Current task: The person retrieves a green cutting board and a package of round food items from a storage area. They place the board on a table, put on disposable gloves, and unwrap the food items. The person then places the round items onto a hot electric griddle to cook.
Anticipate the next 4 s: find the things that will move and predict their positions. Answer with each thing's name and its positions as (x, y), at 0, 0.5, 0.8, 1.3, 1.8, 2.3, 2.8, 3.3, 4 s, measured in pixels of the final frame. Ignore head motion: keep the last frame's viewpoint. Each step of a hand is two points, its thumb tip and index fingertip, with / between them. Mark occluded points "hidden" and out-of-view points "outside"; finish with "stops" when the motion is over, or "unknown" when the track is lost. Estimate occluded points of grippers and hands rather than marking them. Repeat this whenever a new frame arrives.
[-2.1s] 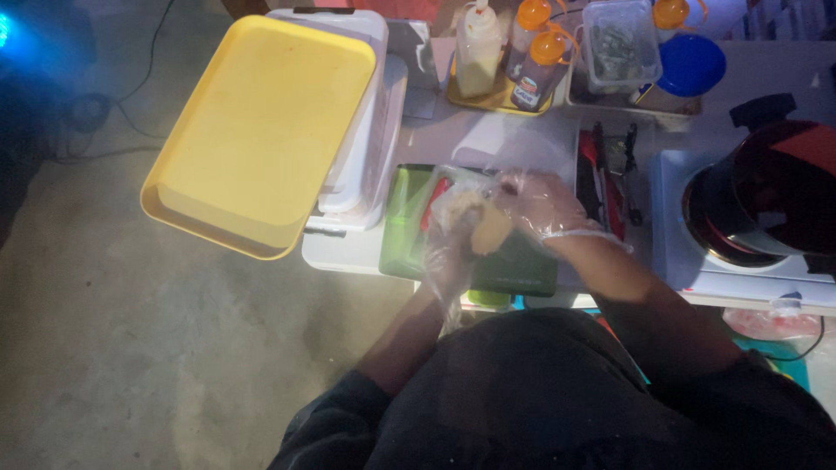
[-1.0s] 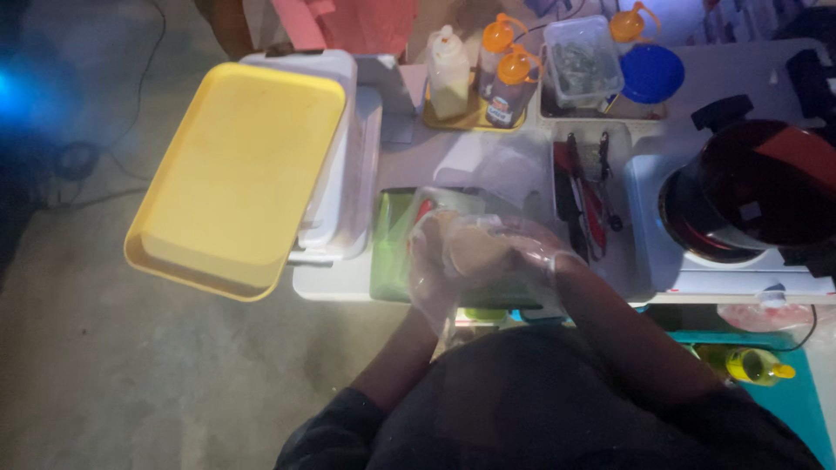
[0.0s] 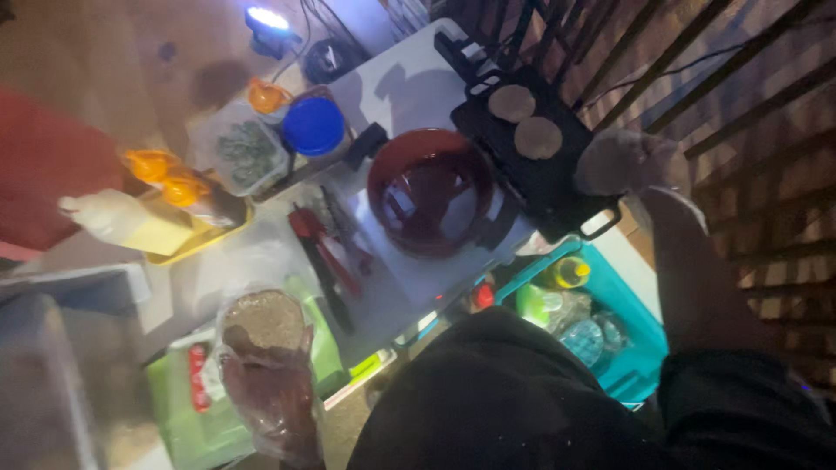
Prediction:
stack of patties with plastic liners: (264, 324) (298, 297) (294, 310) (206, 413) (251, 337) (295, 296) (221, 377) outside outside
round tan patty: (606, 166) (577, 177) (566, 178) (578, 175) stops
clear plastic liner sheet: (604, 166) (574, 175) (566, 176) (578, 154) (581, 168) (562, 185) (564, 148) (359, 205) hidden
left hand: (224, 363)/(236, 335) (262, 326)/(269, 295) (261, 345)/(266, 309) outside/(173, 409) (209, 377)/(220, 336) (260, 326)/(267, 294) (185, 428)/(186, 369) outside outside/(97, 466)
right hand: (613, 145)/(617, 142) (566, 192)/(572, 188) (592, 168)/(594, 164) (606, 85)/(599, 82) (605, 147)/(605, 138) (589, 199)/(586, 186) (596, 133)/(595, 121) (329, 285)/(316, 272) (187, 411)/(193, 388)

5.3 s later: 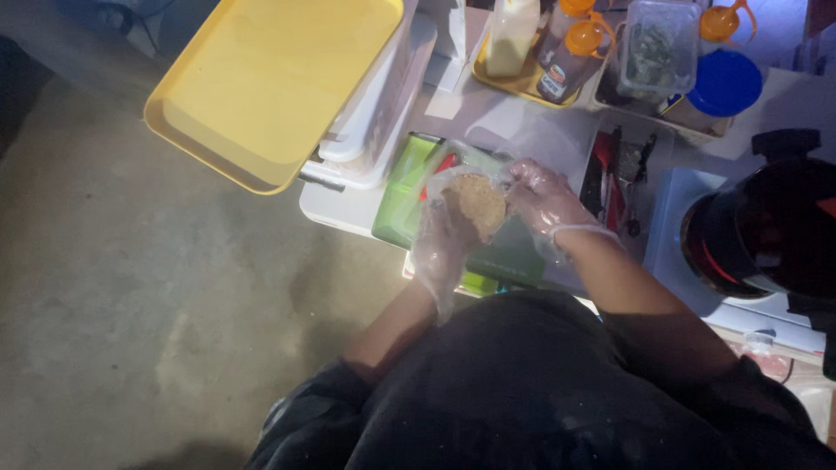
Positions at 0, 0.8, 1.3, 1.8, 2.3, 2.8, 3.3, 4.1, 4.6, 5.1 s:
stack of patties with plastic liners: (474, 206) (493, 207) (596, 196) (701, 213) (679, 211) (658, 206) (654, 205) (644, 209) (647, 205) (684, 207)
round tan patty: hidden hidden outside outside outside outside outside outside outside (785, 375)
clear plastic liner sheet: hidden hidden outside outside outside outside outside outside outside (781, 369)
left hand: (474, 215)/(448, 191) (499, 210)/(497, 175) (609, 216)/(577, 172) (697, 207)/(674, 180) (677, 211)/(649, 184) (653, 205)/(630, 178) (642, 203)/(632, 179) (632, 207)/(621, 178) (621, 207)/(632, 181) (669, 209)/(666, 180)
right hand: (509, 192)/(507, 181) (511, 233)/(512, 214) outside outside outside outside outside outside outside (804, 370)/(792, 352)

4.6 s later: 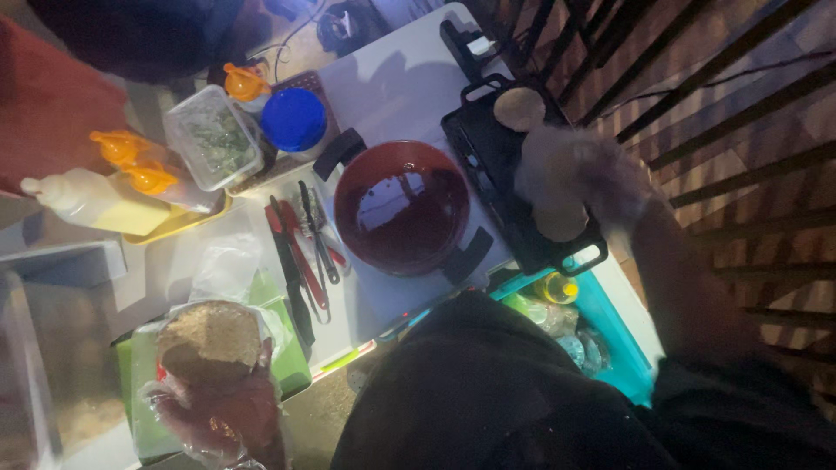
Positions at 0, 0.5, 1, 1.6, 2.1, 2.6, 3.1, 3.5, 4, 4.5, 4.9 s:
stack of patties with plastic liners: (210, 343) (239, 318) (240, 318) (233, 326) (207, 359) (148, 392) outside outside (108, 461) (148, 438) (130, 441)
round tan patty: (560, 217) (562, 217) (585, 193) hidden hidden hidden hidden hidden hidden hidden hidden
round tan patty: (549, 167) (529, 269) (544, 236) (511, 121) (482, 144) (487, 144) hidden hidden hidden hidden hidden
clear plastic liner sheet: (542, 164) (524, 267) (536, 233) (501, 108) (474, 137) (514, 59) (267, 321) (294, 303) hidden hidden hidden
left hand: (150, 400)/(175, 343) (187, 366)/(207, 311) (184, 363)/(205, 309) (176, 383)/(203, 321) (140, 420)/(171, 352) outside/(111, 390) outside outside/(74, 462) outside/(91, 447) (141, 445)/(129, 429) (133, 442)/(116, 429)
right hand: (573, 180)/(567, 168) (534, 256)/(522, 246) (564, 224)/(555, 219) (499, 122)/(501, 109) (461, 142)/(461, 131) (421, 113)/(417, 94) (252, 310)/(245, 304) (295, 306)/(298, 296) (196, 358)/(188, 334) (145, 392)/(154, 379) (144, 416)/(129, 408)

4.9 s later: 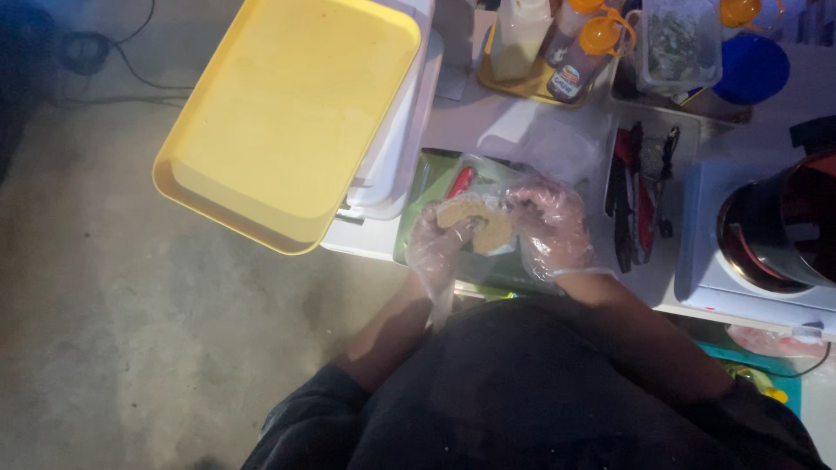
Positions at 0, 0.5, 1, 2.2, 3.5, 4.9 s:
stack of patties with plastic liners: (474, 225) (477, 227) (473, 257) (489, 239) (495, 232) (492, 255)
left hand: (469, 226)/(463, 206) (476, 226)/(466, 208) (490, 291)/(498, 259) (470, 235)/(508, 231) (522, 272)/(503, 201) (478, 257)/(509, 236)
right hand: (512, 215)/(510, 200) (512, 210)/(507, 199) (506, 229)/(502, 223) (508, 207)/(510, 195) (518, 216)/(513, 212) (521, 247)/(509, 222)

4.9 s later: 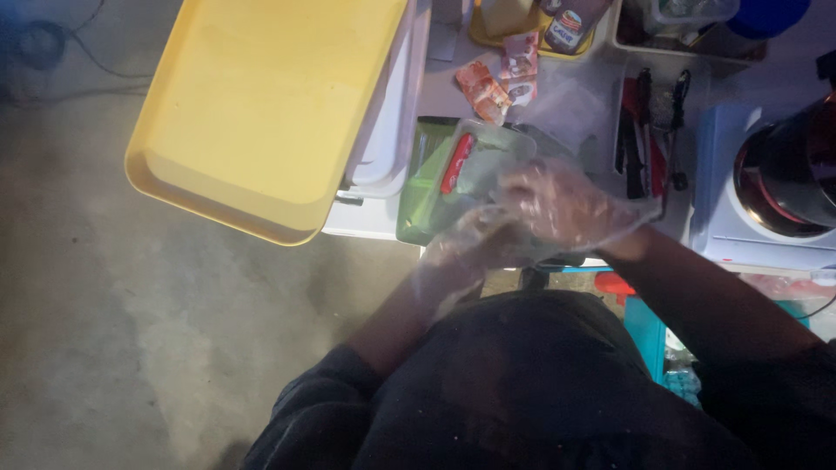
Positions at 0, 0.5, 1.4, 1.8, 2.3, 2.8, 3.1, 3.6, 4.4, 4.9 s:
stack of patties with plastic liners: (486, 232) (490, 235) (488, 216) (480, 213) (477, 212) (478, 211) (490, 215) (483, 207) (476, 191) (472, 201)
left hand: (471, 236)/(503, 212) (512, 250)/(490, 195) (508, 230)/(494, 176) (492, 234)/(489, 184) (493, 237)/(491, 184) (495, 232)/(484, 178) (474, 215)/(477, 168) (475, 199)/(484, 171) (473, 199)/(466, 165) (467, 200)/(459, 171)
right hand: (516, 222)/(503, 197) (528, 213)/(523, 178) (498, 216)/(486, 202) (490, 211)/(477, 199) (488, 223)/(476, 205) (488, 215)/(475, 199) (499, 195)/(490, 193) (512, 192)/(516, 191) (508, 198)/(511, 183) (528, 191)/(523, 180)

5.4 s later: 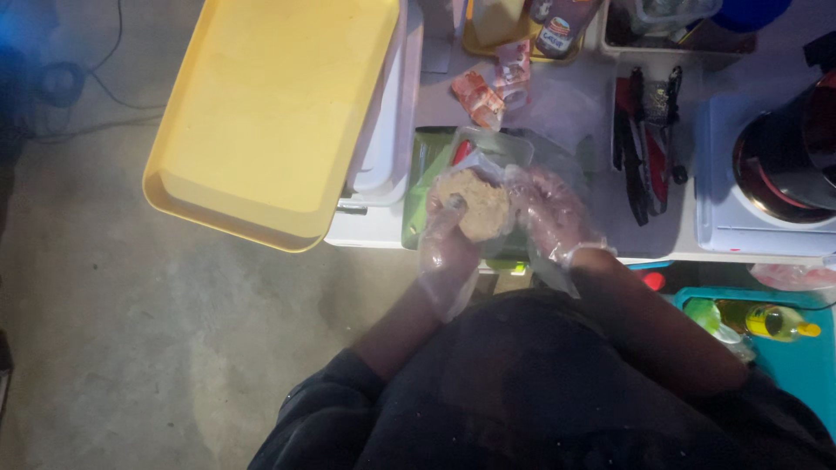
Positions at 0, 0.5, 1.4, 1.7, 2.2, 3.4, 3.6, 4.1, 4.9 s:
stack of patties with plastic liners: (472, 205) (476, 202) (473, 196) (475, 200) (475, 197) (483, 202) (504, 199) (598, 189) outside
round tan patty: hidden hidden hidden hidden hidden (492, 193) (518, 190) (636, 185) outside
left hand: (463, 205)/(472, 168) (491, 242)/(465, 158) (482, 220)/(484, 172) (476, 220)/(470, 166) (486, 221)/(473, 174) (451, 209)/(497, 176) (460, 173)/(523, 161) (574, 234)/(582, 227) outside
right hand: (515, 185)/(511, 174) (500, 202)/(495, 186) (491, 197)/(490, 186) (497, 196)/(492, 189) (508, 190)/(502, 188) (500, 235)/(496, 197) (519, 229)/(525, 194) (614, 219)/(627, 182) outside

